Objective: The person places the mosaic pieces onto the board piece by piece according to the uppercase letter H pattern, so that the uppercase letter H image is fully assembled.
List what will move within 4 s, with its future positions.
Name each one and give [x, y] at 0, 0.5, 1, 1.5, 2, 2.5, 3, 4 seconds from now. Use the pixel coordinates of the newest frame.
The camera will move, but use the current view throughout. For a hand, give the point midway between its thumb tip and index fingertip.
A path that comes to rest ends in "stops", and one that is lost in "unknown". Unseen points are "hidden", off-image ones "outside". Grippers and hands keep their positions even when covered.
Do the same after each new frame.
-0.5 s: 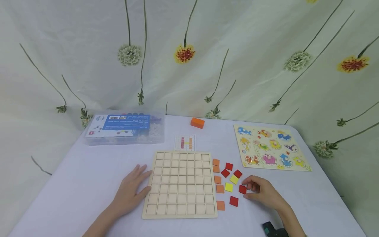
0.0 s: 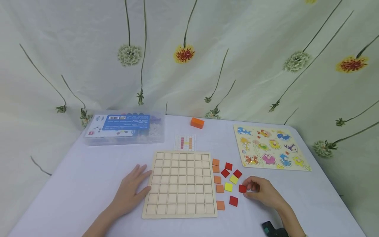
red square tile: [243, 189] [240, 181] [208, 162] [183, 159] [176, 163] stops
right hand: [235, 189] [233, 182] [202, 163] [177, 160] [171, 164] [171, 164] [198, 166] [232, 172]

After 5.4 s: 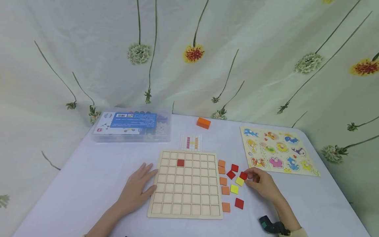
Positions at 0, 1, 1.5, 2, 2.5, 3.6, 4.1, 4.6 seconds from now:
red square tile: [243, 176] [235, 166] [201, 163] [182, 169] [181, 171] stops
right hand: [237, 177] [228, 167] [196, 164] [177, 169] [175, 171] [215, 167] [231, 161] [232, 164]

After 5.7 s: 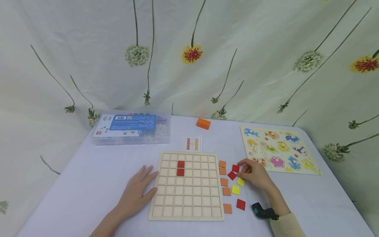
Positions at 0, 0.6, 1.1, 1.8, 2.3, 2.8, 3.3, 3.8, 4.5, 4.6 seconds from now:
red square tile: [236, 169] [237, 168] [230, 166] [186, 175] [181, 180] stops
right hand: [230, 169] [230, 170] [223, 168] [180, 177] [176, 181] [176, 180] [209, 168] [228, 167] [227, 171] [227, 172]

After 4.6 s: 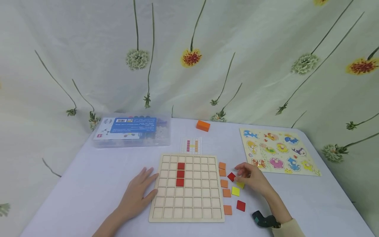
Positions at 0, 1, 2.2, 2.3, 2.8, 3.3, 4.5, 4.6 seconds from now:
red square tile: [232, 176] [232, 177] [225, 175] [219, 176] [186, 189] [180, 191] stops
right hand: [227, 174] [224, 178] [219, 176] [213, 178] [181, 190] [175, 191] [237, 194] [237, 196]

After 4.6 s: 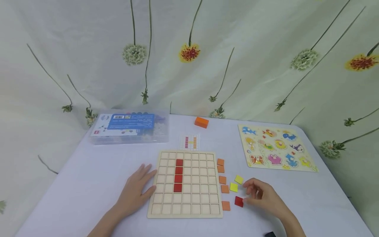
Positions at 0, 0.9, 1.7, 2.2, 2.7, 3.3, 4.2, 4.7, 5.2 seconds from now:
red square tile: [239, 201] [239, 201] [240, 199] [235, 186] [193, 189] [177, 197] stops
right hand: [235, 192] [231, 200] [233, 201] [229, 187] [188, 190] [172, 199] [225, 173] [233, 175] [232, 179]

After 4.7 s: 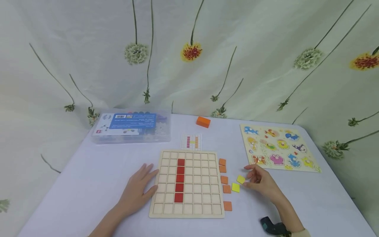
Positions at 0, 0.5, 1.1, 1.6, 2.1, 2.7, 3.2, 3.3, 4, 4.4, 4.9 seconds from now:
yellow square tile: [241, 179] [241, 179] [241, 179] [241, 178] [241, 174] [195, 176] [188, 178] stops
right hand: [235, 175] [234, 179] [234, 180] [234, 180] [233, 176] [189, 177] [183, 180] [183, 180] [221, 172] [234, 181] [230, 185]

